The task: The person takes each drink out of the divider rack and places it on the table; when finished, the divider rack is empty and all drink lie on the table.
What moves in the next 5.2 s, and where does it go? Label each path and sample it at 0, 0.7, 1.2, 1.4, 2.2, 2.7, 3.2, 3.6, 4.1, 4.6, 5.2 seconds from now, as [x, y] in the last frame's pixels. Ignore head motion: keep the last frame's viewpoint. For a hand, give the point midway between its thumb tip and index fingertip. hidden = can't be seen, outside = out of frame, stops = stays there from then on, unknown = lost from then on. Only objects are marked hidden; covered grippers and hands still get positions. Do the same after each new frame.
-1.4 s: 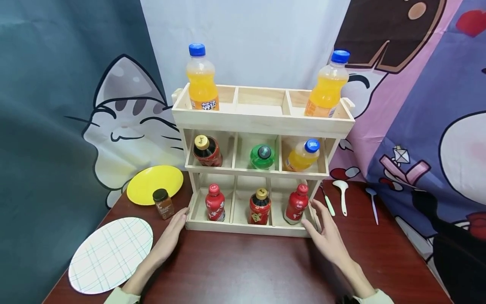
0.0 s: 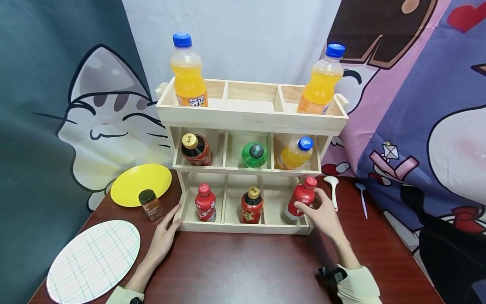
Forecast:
red bottle with red cap: [301, 199] [342, 200] [374, 210] [384, 214] [392, 216] stops
right hand: [302, 196] [344, 197] [380, 205] [392, 210] [405, 207] [399, 188] [322, 190] [280, 199] [252, 203] [247, 202] [258, 199]

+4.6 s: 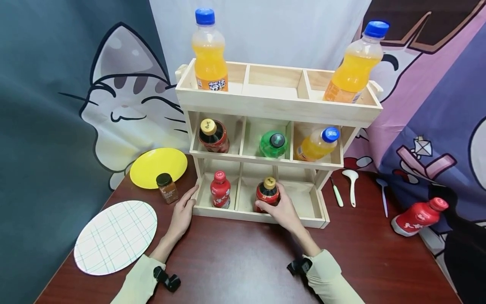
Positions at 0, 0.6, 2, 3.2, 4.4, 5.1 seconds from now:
dark tea bottle with gold cap: [267, 195] [276, 195] [376, 201] [387, 216] stops
right hand: [263, 193] [274, 190] [384, 194] [409, 184] [222, 194] [217, 190]

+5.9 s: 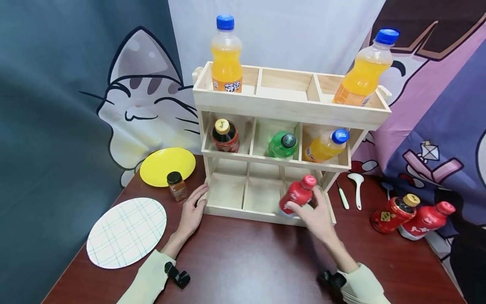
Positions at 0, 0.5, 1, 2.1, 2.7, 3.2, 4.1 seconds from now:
red bottle with red cap: [297, 196] [357, 195] [368, 206] stops
orange soda bottle with blue cap: [326, 146] [326, 146] [326, 146] [326, 146] [327, 147] [339, 150] [370, 221]
right hand: [295, 195] [358, 194] [371, 203] [362, 164] [323, 148] [338, 149] [378, 216]

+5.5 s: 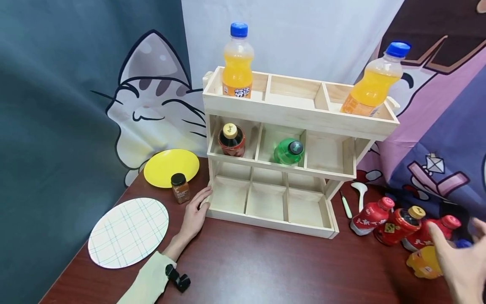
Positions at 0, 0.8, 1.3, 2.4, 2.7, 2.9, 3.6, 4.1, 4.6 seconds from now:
green soda bottle: [289, 152] [289, 152] [289, 153] [322, 196] [345, 221] [366, 238] [408, 247] stops
right hand: [458, 224] [299, 159] [287, 154] [323, 196] [347, 220] [372, 236] [416, 245] [418, 238] [408, 202]

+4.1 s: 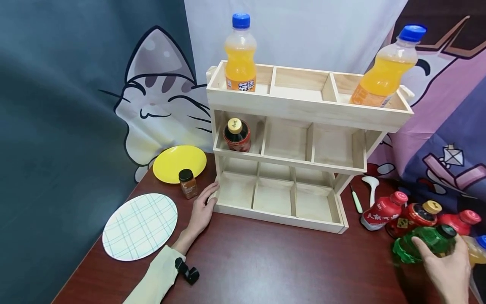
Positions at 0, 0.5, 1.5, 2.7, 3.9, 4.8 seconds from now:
dark tea bottle with gold cap: [237, 135] [237, 135] [237, 135] [268, 138] [372, 217] [393, 231]
right hand: [433, 235] [422, 198] [243, 135] [269, 139] [382, 215] [401, 223]

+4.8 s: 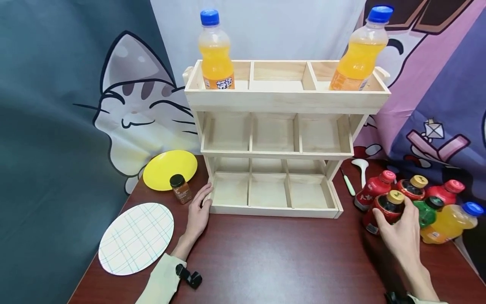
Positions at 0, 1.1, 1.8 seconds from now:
orange soda bottle with blue cap: [360, 53] [360, 53] [409, 28]
right hand: [390, 203] [377, 60] [410, 14]

